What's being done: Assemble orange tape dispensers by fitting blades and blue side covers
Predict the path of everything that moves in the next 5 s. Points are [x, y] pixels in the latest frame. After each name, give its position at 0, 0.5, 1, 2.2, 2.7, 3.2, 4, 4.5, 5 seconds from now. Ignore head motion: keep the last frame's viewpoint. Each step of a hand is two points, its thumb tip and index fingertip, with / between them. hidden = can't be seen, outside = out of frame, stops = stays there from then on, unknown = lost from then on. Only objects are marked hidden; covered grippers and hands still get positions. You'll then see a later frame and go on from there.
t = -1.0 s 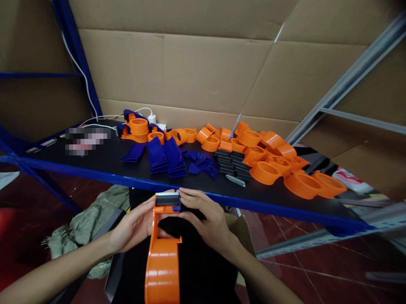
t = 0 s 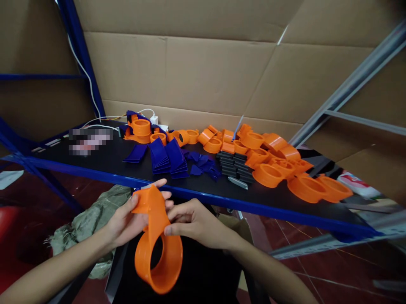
orange tape dispenser body: [157, 241] [158, 227] [170, 223] [173, 227] [169, 228] [157, 231] [160, 161] [161, 123] [155, 127]
small blue side cover: [158, 198] [142, 195] [145, 190] [149, 204] [151, 227] [147, 253] [132, 135] [163, 110] [158, 115]
blue plastic flap: [174, 152] [174, 153] [175, 142] [175, 201] [181, 223] [180, 241] [159, 145] hidden hidden
left hand: [139, 189]/[161, 177] [144, 187]/[163, 178] [148, 187]/[158, 185] [158, 207]/[154, 189] [163, 228]/[157, 193] [161, 263]/[164, 209] [111, 171]/[128, 161] [146, 189]/[156, 190] [157, 196]/[164, 200]
right hand: [165, 229]/[164, 231] [177, 147]/[183, 142] [182, 142]/[182, 140] [167, 209]/[175, 199] [171, 208]/[177, 201] [174, 222]/[177, 213] [165, 152]/[161, 149] [158, 117]/[161, 117] [160, 122]/[162, 118]

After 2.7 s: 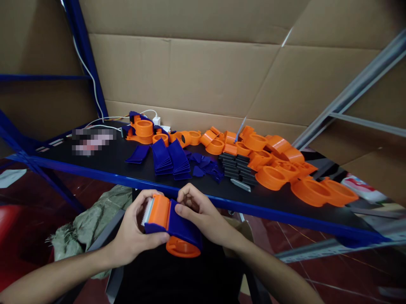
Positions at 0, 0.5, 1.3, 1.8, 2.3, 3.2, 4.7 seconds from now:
orange tape dispenser body: [173, 230] [160, 233] [167, 163] [165, 124] [159, 128] [175, 122] [175, 122]
small blue side cover: [154, 228] [151, 255] [135, 136] [165, 111] [161, 116] hidden hidden
blue plastic flap: [184, 225] [183, 243] [163, 146] hidden hidden hidden hidden
orange tape dispenser body: [194, 138] [194, 138] hidden hidden hidden [188, 125] [160, 241]
left hand: [166, 230]/[160, 195] [164, 266]/[167, 210] [114, 171]/[131, 162] [149, 190]/[158, 191] [159, 197]/[166, 202] [164, 202]/[170, 207] [166, 203]/[177, 203]
right hand: [174, 210]/[180, 203] [177, 224]/[180, 214] [169, 153]/[165, 150] [161, 118]/[164, 117] [162, 122]/[165, 118] [188, 125]/[190, 122] [231, 182]/[226, 175]

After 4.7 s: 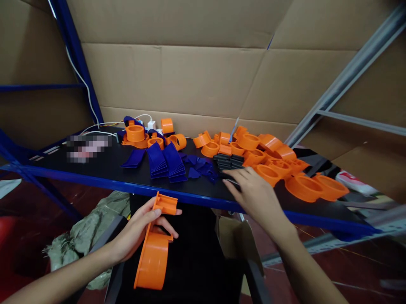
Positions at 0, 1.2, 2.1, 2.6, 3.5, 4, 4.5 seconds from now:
orange tape dispenser body: [155, 245] [154, 252] [154, 253] [160, 257] [164, 265] [160, 261] [160, 260]
serrated metal blade: hidden [236, 183] [239, 184] [228, 200] [175, 210] [176, 207] [174, 206]
left hand: [161, 206]/[172, 205] [166, 211]/[175, 211] [168, 212]/[176, 212] [173, 216]/[179, 214] [175, 224]/[183, 216] [171, 216]/[178, 214] [170, 214]/[178, 212]
right hand: [225, 182]/[220, 175] [244, 189]/[242, 184] [242, 184]/[252, 190] [228, 194]/[232, 197] [173, 208]/[176, 206] [228, 165]/[224, 161] [227, 161]/[225, 160]

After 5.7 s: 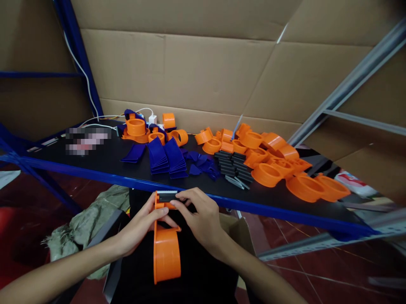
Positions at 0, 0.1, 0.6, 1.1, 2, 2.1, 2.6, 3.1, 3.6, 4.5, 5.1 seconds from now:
orange tape dispenser body: [166, 242] [165, 244] [150, 250] [149, 247] [156, 243] [156, 244] [155, 250] [159, 248] [170, 252] [169, 243] [167, 233]
serrated metal blade: [166, 193] [166, 192] [164, 196] [161, 193] [160, 193] [160, 193] [160, 196] [158, 201] [165, 197] [156, 190] [149, 185]
black roller: [167, 198] [166, 198] [165, 203] [163, 199] [161, 198] [162, 198] [160, 202] [158, 208] [165, 204] hidden hidden
small blue side cover: hidden hidden hidden [197, 151] [172, 202] [172, 202] [171, 202] [170, 211] [178, 205] [135, 199] [146, 198]
left hand: [168, 206]/[171, 199] [169, 207]/[171, 203] [164, 199]/[170, 207] [161, 195]/[167, 206] [162, 196]/[168, 199] [162, 197]/[168, 200] [167, 206]/[167, 203] [164, 211]/[164, 210] [157, 206]/[167, 186] [134, 190]/[161, 184] [149, 199]/[157, 188]
right hand: [176, 200]/[177, 199] [175, 203]/[173, 201] [198, 161]/[198, 148] [195, 153]/[192, 144] [171, 195]/[167, 198] [171, 197]/[168, 199] [170, 207]/[165, 195] [168, 216]/[169, 195] [181, 212]/[177, 187] [171, 221]/[162, 222] [178, 149]/[184, 145]

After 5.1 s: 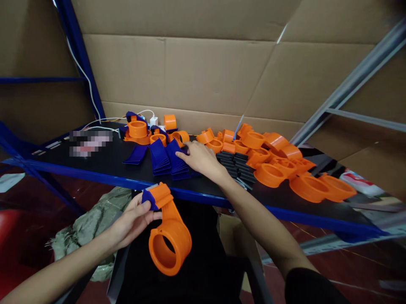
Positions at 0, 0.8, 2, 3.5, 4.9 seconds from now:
orange tape dispenser body: [170, 234] [175, 221] [178, 226] [166, 250] [184, 212]
serrated metal blade: [152, 187] hidden hidden [151, 255] hidden
small blue side cover: [148, 199] [149, 196] [151, 199] [154, 282] [148, 191]
blue plastic flap: [176, 155] [171, 193] [175, 198] [181, 248] [179, 189]
left hand: [151, 200]/[159, 189] [153, 196]/[154, 188] [156, 200]/[158, 192] [159, 270]/[168, 224] [143, 204]/[149, 176]
right hand: [179, 150]/[185, 146] [185, 200]/[172, 192] [190, 206]/[181, 201] [182, 239]/[182, 226] [195, 194]/[178, 181]

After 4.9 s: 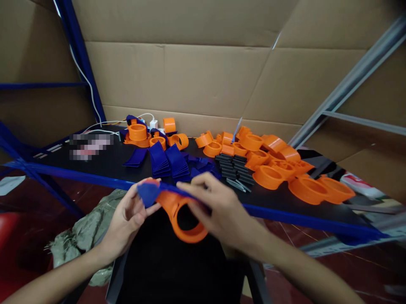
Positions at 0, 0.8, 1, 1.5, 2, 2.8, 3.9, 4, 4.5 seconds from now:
orange tape dispenser body: [183, 214] [185, 135] [185, 140] stops
orange tape dispenser body: [204, 139] [204, 139] [204, 139] [200, 140] [205, 124] [168, 250] [167, 256] [168, 257] [168, 260]
serrated metal blade: hidden hidden hidden hidden hidden [241, 184] [184, 208] [183, 207] [178, 203]
left hand: [142, 205]/[148, 179] [174, 231]/[183, 233] [175, 232]/[184, 235] [176, 232]/[184, 236] [163, 208]/[178, 199] [172, 215]/[178, 207] [177, 220]/[183, 215] [177, 219]/[183, 212] [175, 215]/[181, 209]
right hand: [193, 196]/[177, 183] [185, 133]/[191, 126] [192, 129]/[196, 127] [198, 147]/[194, 135] [204, 135]/[210, 124] [251, 189]/[247, 189] [195, 209]/[195, 212] [192, 207]/[193, 210] [188, 194]/[185, 191]

